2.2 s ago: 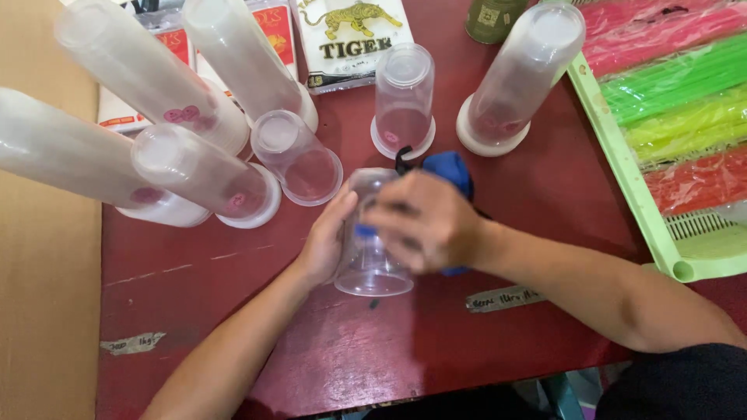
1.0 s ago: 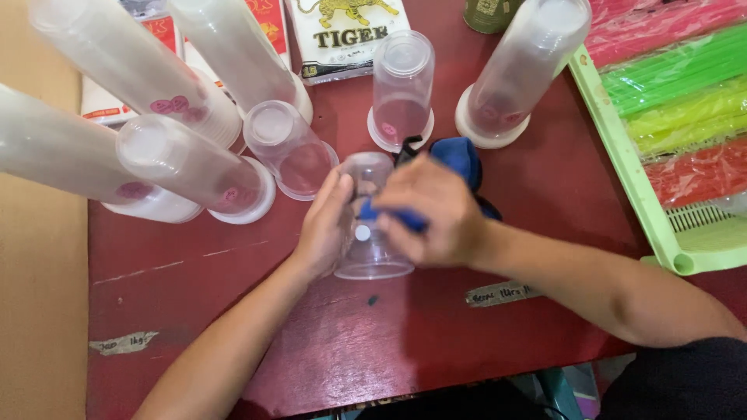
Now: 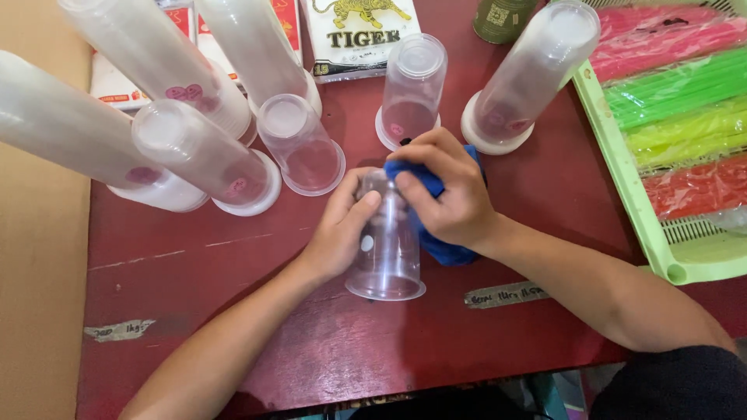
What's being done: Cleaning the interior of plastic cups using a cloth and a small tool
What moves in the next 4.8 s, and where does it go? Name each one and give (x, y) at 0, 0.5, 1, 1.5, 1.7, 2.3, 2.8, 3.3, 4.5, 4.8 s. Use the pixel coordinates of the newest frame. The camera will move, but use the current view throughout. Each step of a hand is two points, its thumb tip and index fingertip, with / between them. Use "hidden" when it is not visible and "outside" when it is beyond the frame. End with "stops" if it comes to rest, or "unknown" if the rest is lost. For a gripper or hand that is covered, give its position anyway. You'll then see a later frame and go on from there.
clear plastic cup: (384, 237) (378, 213) (380, 224) (377, 222) (376, 223) (371, 213) (380, 215) stops
blue cloth with black trim: (437, 228) (430, 218) (444, 186) (461, 193) (462, 187) (450, 253) (445, 264) (439, 262) (429, 277) (429, 270)
left hand: (371, 191)/(384, 172) (408, 249)/(379, 163) (405, 253)/(395, 182) (414, 244)/(398, 188) (407, 246)/(394, 189) (408, 237)/(385, 185) (420, 242)/(391, 189) (415, 255)/(383, 201) (407, 259)/(372, 200) (409, 256)/(371, 195)
right hand: (399, 172)/(391, 156) (416, 212)/(400, 187) (404, 248)/(396, 232) (413, 216)/(408, 208) (400, 246)/(397, 244) (411, 225)/(411, 215) (420, 213)/(411, 205) (404, 200)/(399, 187) (404, 204)/(392, 186) (405, 185)/(401, 177)

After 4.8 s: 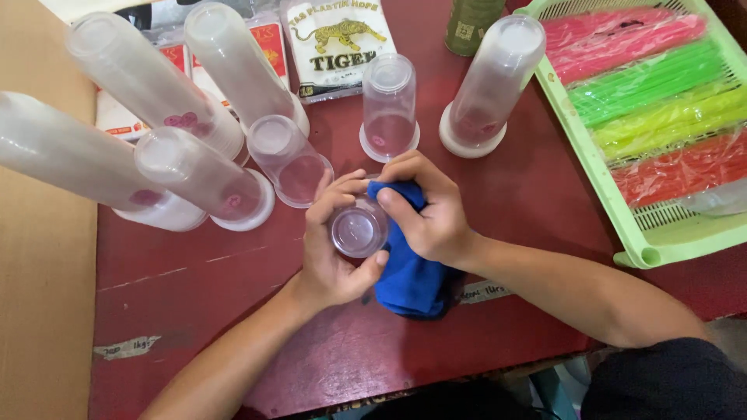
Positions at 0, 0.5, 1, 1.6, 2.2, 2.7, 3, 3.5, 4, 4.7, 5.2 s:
clear plastic cup: (361, 222) (360, 219) (361, 220) (356, 214) (360, 199) (365, 190) (364, 198) (362, 207) (358, 200) (363, 206) (360, 217)
blue cloth with black trim: (412, 266) (415, 263) (412, 267) (408, 266) (415, 246) (420, 238) (406, 271) (407, 263) (398, 261) (412, 251) (425, 256)
left hand: (391, 253)/(352, 200) (394, 247)/(346, 189) (398, 247)/(347, 195) (393, 241)/(334, 191) (389, 234)/(342, 187) (394, 228)/(348, 183) (385, 238)/(340, 184) (394, 239)/(345, 184) (391, 234)/(345, 168) (385, 222)/(361, 171) (342, 191)/(367, 172)
right hand: (384, 189)/(380, 182) (384, 181)/(373, 175) (381, 196)/(380, 183) (383, 202)/(376, 187) (393, 167)/(390, 153) (399, 151)/(398, 138) (372, 214)/(370, 201) (385, 209)/(384, 194) (382, 208)/(378, 190) (399, 179)/(398, 169) (386, 187)/(379, 181)

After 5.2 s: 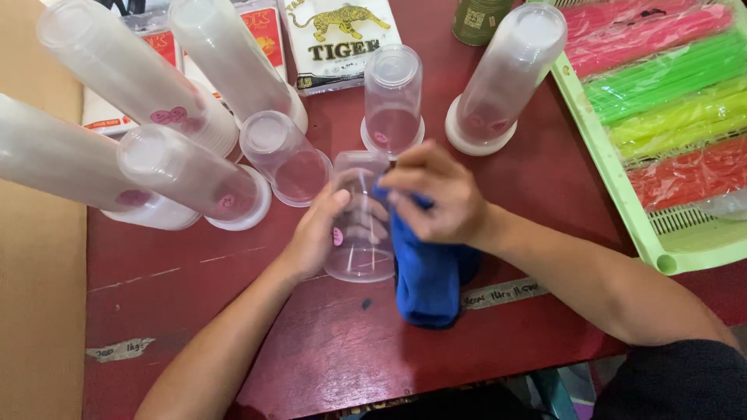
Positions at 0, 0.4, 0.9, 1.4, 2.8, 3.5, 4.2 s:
blue cloth with black trim: (428, 264) (429, 253) (427, 245) (435, 251) (433, 287) (425, 248) (422, 243)
left hand: (342, 191)/(368, 171) (353, 202)/(369, 172) (342, 189)/(360, 159) (350, 192)/(362, 161) (331, 183)/(354, 168) (353, 193)/(368, 165) (340, 184)/(360, 165)
right hand: (389, 190)/(381, 183) (394, 188)/(384, 160) (395, 168)/(385, 145) (393, 181)/(381, 163) (371, 275)/(353, 261) (389, 170)/(388, 152) (385, 176)/(378, 161)

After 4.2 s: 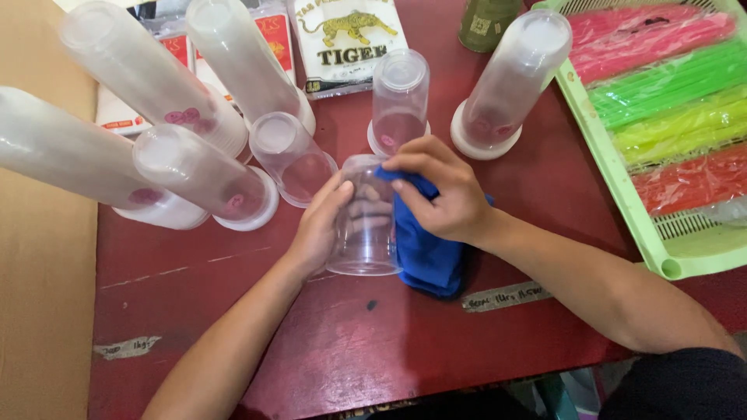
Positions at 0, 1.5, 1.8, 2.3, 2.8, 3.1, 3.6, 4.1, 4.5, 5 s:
clear plastic cup: (365, 217) (370, 224) (385, 246) (386, 224) (380, 225) (373, 227) (380, 201) (379, 206) (375, 211) (380, 221)
blue cloth with black trim: (428, 245) (442, 263) (445, 242) (439, 257) (433, 263) (419, 258) (433, 268) (437, 246) (441, 251) (445, 258)
left hand: (347, 186)/(367, 168) (353, 187)/(364, 163) (392, 234)/(377, 159) (413, 255)/(381, 159) (409, 248)/(368, 171) (412, 239)/(368, 172) (407, 224)/(372, 157) (405, 230)/(367, 163) (401, 237)/(357, 170) (363, 234)/(368, 171)
right hand: (392, 178)/(386, 164) (388, 219)/(372, 212) (407, 166)/(395, 159) (401, 197)/(390, 186) (400, 197)/(386, 192) (381, 212)/(372, 199) (374, 237)/(381, 227) (413, 166)/(409, 162) (399, 183)/(389, 181) (416, 192)/(404, 175)

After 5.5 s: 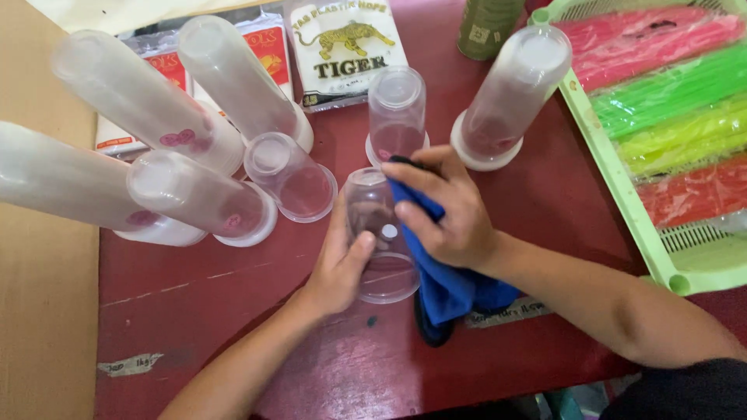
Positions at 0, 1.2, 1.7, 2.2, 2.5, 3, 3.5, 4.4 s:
clear plastic cup: (378, 236) (367, 221) (360, 220) (364, 227) (362, 245) (368, 246) (370, 204) (343, 203)
blue cloth with black trim: (448, 278) (429, 310) (433, 290) (436, 283) (440, 290) (435, 288) (439, 275) (428, 303)
left hand: (369, 234)/(355, 174) (359, 224)/(352, 175) (372, 240)/(354, 188) (401, 248)/(355, 191) (410, 256)/(350, 212) (416, 258)/(377, 199) (407, 251)/(362, 185) (410, 236)/(362, 187)
right hand: (400, 201)/(389, 165) (384, 272)/(376, 261) (411, 249)/(413, 232) (409, 213)/(405, 194) (407, 215)/(400, 195) (411, 210)/(406, 191) (425, 191)/(417, 179) (400, 245)/(395, 231)

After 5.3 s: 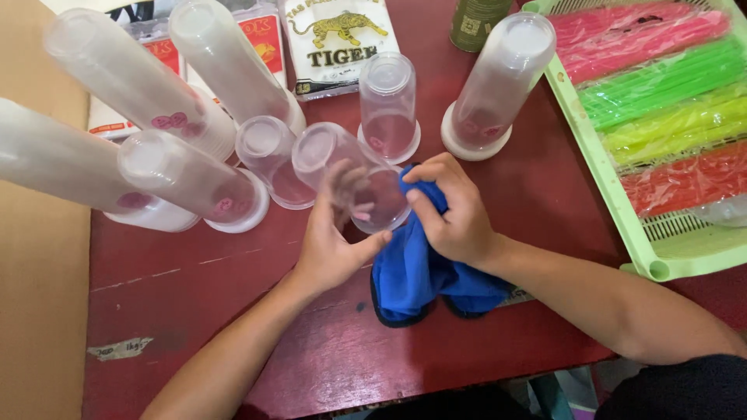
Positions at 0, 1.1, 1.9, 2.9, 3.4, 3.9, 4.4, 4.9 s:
clear plastic cup: (350, 177) (355, 194) (338, 180) (344, 184) (352, 196) (360, 207) (342, 198) (352, 194)
blue cloth with black trim: (420, 266) (424, 268) (427, 287) (424, 282) (416, 274) (418, 256) (416, 275) (418, 275)
left hand: (394, 236)/(348, 167) (402, 243)/(367, 175) (391, 224)/(343, 171) (398, 233)/(356, 175) (390, 234)/(325, 171) (393, 235)/(350, 177) (395, 244)/(362, 180) (396, 230)/(350, 175)
right hand: (412, 188)/(406, 178) (407, 191)/(401, 180) (394, 216)/(384, 209) (402, 206)/(395, 190) (401, 205)/(391, 188) (407, 181)/(399, 167) (401, 194)/(391, 177) (403, 195)/(394, 176)

